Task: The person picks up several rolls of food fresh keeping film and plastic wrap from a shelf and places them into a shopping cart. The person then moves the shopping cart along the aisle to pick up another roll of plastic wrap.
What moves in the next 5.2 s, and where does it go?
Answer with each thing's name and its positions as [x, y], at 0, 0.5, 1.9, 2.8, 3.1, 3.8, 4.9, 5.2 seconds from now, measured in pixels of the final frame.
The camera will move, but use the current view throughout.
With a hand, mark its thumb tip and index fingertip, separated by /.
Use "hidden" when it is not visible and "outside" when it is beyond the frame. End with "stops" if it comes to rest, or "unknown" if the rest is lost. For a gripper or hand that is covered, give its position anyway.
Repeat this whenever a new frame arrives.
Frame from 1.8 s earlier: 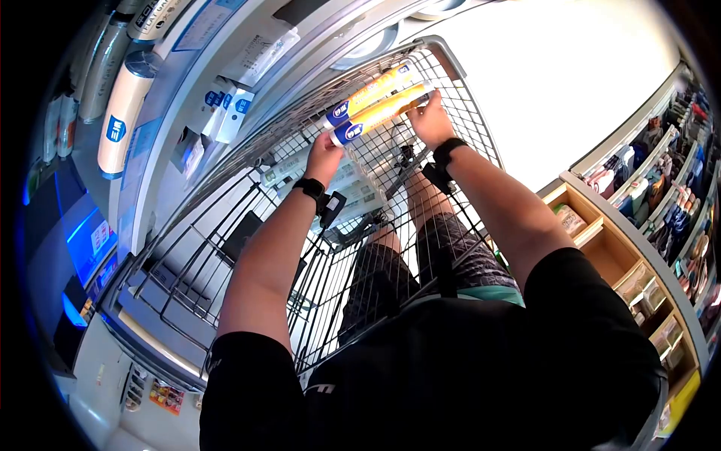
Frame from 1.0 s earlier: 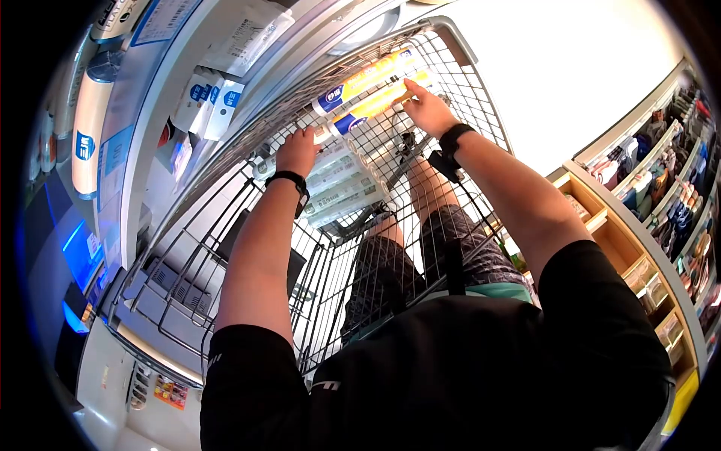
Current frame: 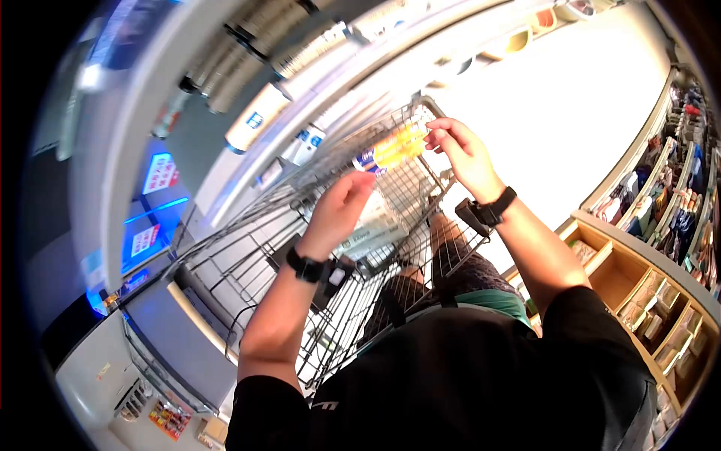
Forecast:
orange and blue plastic wrap roll: hidden hidden [403, 200] [403, 171] stops

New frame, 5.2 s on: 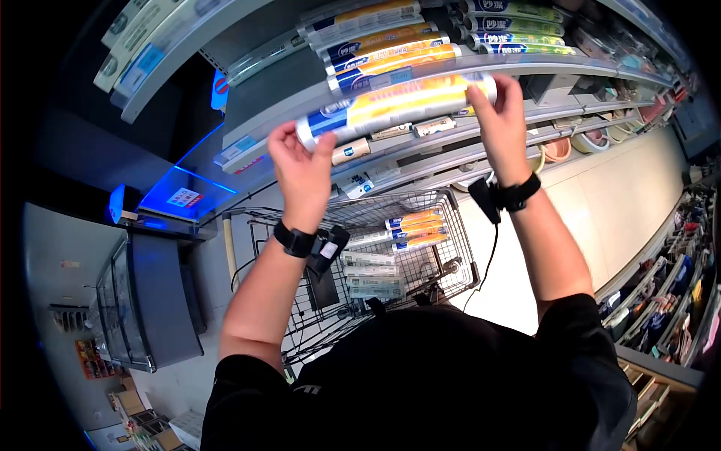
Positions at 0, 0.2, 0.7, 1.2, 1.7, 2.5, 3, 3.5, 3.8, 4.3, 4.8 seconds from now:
orange and blue plastic wrap roll: [397, 104] [406, 190] [416, 267] [424, 263] [423, 251] stops
orange and blue plastic wrap roll: [363, 20] [363, 20] hidden hidden hidden hidden [367, 17] [360, 17] [398, 29] [419, 220] [426, 264]
left hand: [330, 130]/[297, 121] [349, 205]/[337, 190] [380, 275]/[378, 275] [399, 273]/[395, 276] [403, 260]/[401, 256] [384, 206]/[378, 209] [326, 38]/[302, 44] [327, 28]/[325, 31] [321, 50]/[307, 43] [380, 231]/[375, 232] [398, 270]/[397, 275]
right hand: [469, 88]/[485, 74] [474, 181]/[477, 174] [458, 257]/[463, 258] [439, 248]/[443, 251] [439, 246]/[445, 244] [457, 167]/[454, 158] [430, 9]/[428, 12] [407, 4]/outside [470, 17]/[473, 3] [456, 209]/[458, 200] [444, 253]/[453, 251]

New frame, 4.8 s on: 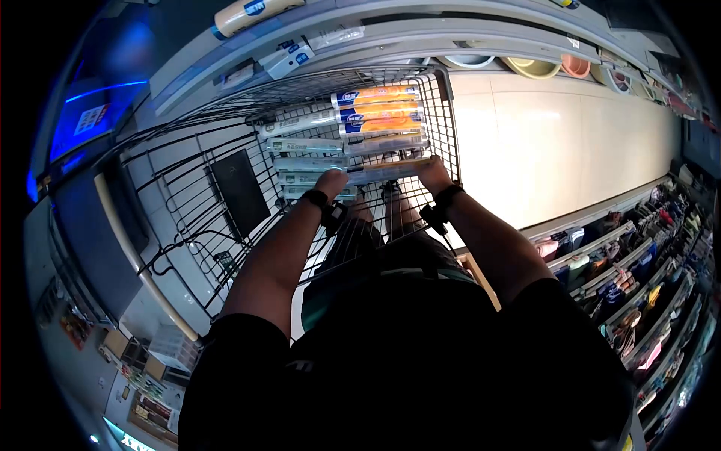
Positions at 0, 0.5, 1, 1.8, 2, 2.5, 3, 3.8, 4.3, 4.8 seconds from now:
left hand: [346, 175]/[344, 180] [356, 165]/[352, 162] [362, 163]/[358, 156] [366, 156]/[395, 128] unknown
right hand: [414, 161]/[427, 158] [416, 150]/[419, 148] [412, 156]/[418, 152] [563, 90]/[541, 73] unknown

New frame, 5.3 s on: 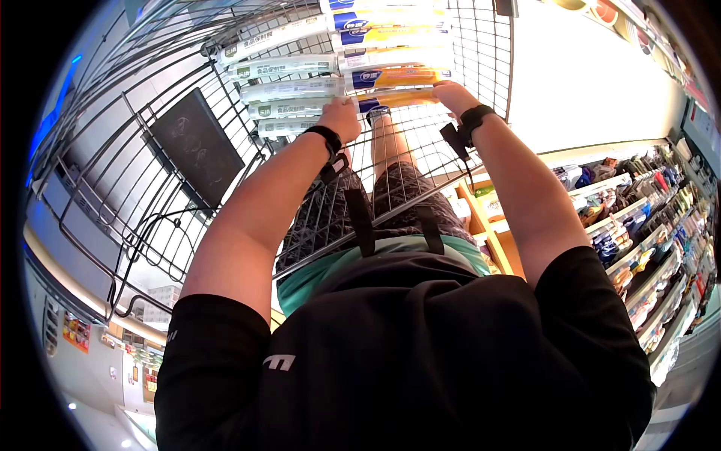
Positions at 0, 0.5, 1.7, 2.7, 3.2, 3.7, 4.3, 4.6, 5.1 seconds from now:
left hand: [353, 118]/[350, 104] [350, 103]/[349, 95] unknown
right hand: [431, 94]/[428, 86] [432, 77]/[427, 75] unknown

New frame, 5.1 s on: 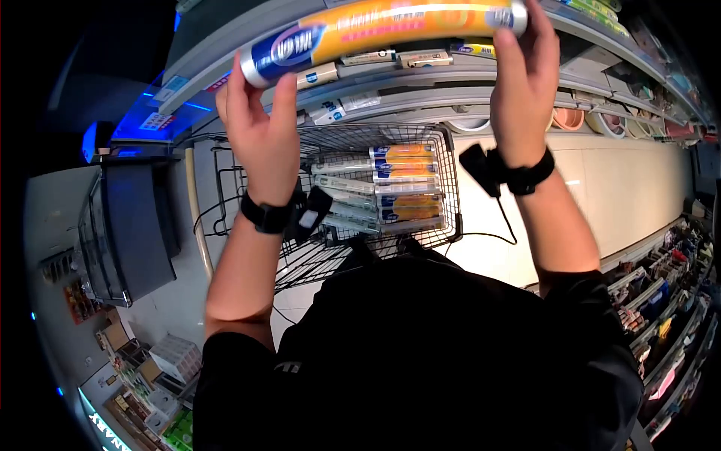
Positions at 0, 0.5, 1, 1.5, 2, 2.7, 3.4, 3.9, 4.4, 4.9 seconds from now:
orange and blue plastic wrap roll: [383, 26] [402, 196] [411, 211] [393, 172] [393, 172] [393, 172] [393, 172] [393, 172] [392, 167] [400, 187]
orange and blue plastic wrap roll: hidden hidden hidden hidden hidden outside [386, 145] [402, 207] stops
left hand: [291, 75]/[247, 48] [369, 200]/[367, 205] [384, 221]/[382, 222] [358, 157]/[365, 152] [250, 21]/outside outside [343, 156]/[333, 145] [381, 207]/[378, 209] [375, 197]/[367, 189] [385, 207]/[378, 197]
right hand: [502, 33]/[519, 2] [435, 188]/[440, 189] [428, 204]/[439, 200] [441, 133]/[435, 131] outside outside [446, 142]/[453, 134] [427, 201]/[434, 207] [428, 183]/[433, 170] [428, 192]/[437, 189]

